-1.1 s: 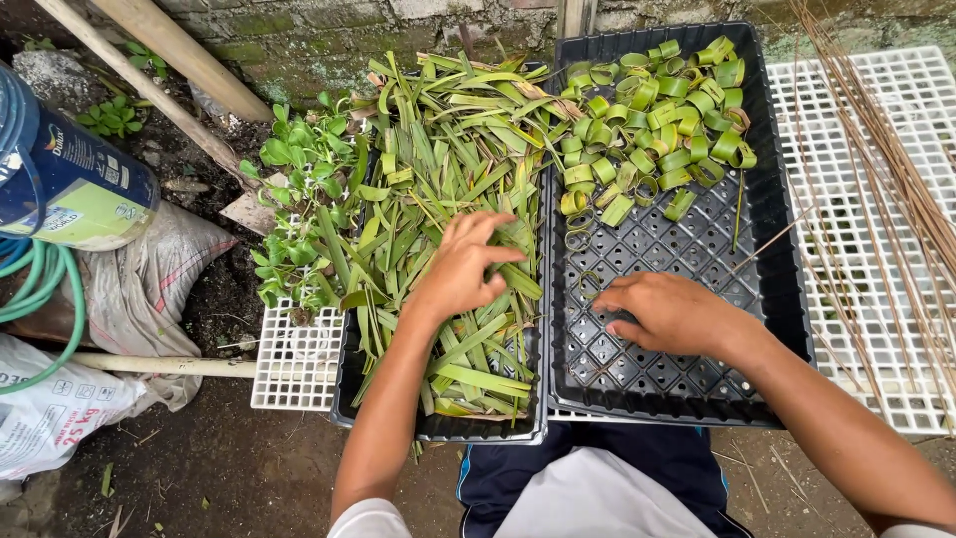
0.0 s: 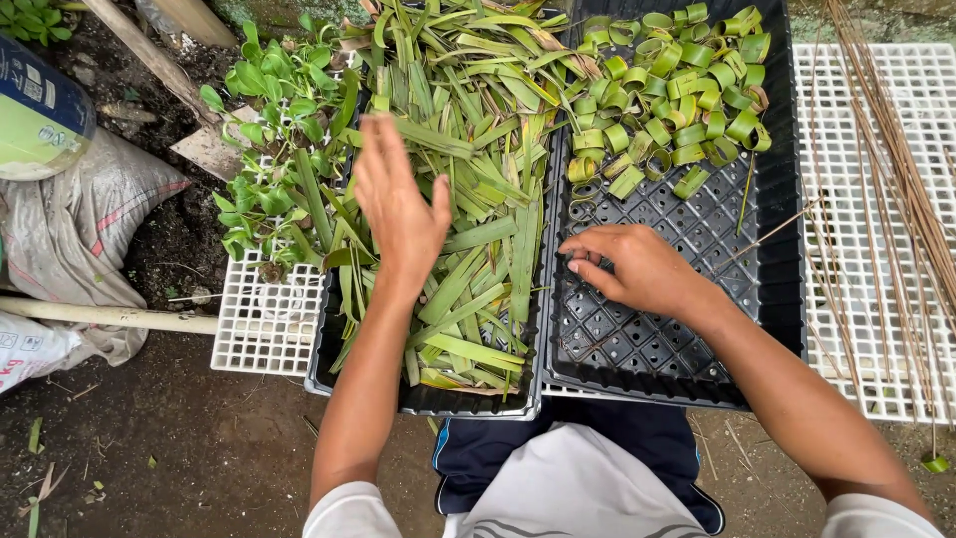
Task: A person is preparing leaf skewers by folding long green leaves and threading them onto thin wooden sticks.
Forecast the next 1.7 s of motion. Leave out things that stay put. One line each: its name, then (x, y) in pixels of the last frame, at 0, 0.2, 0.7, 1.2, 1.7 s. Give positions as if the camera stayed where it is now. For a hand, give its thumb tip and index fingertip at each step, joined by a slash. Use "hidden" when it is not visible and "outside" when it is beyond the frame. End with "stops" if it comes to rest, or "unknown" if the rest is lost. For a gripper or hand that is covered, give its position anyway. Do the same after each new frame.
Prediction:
left hand: (432, 180)/(375, 110) (522, 238)/(510, 229) (437, 212)/(438, 196) (455, 261)/(444, 258) (488, 292)/(479, 282)
right hand: (576, 263)/(565, 253) (580, 262)/(567, 250) (590, 263)/(579, 256) stops

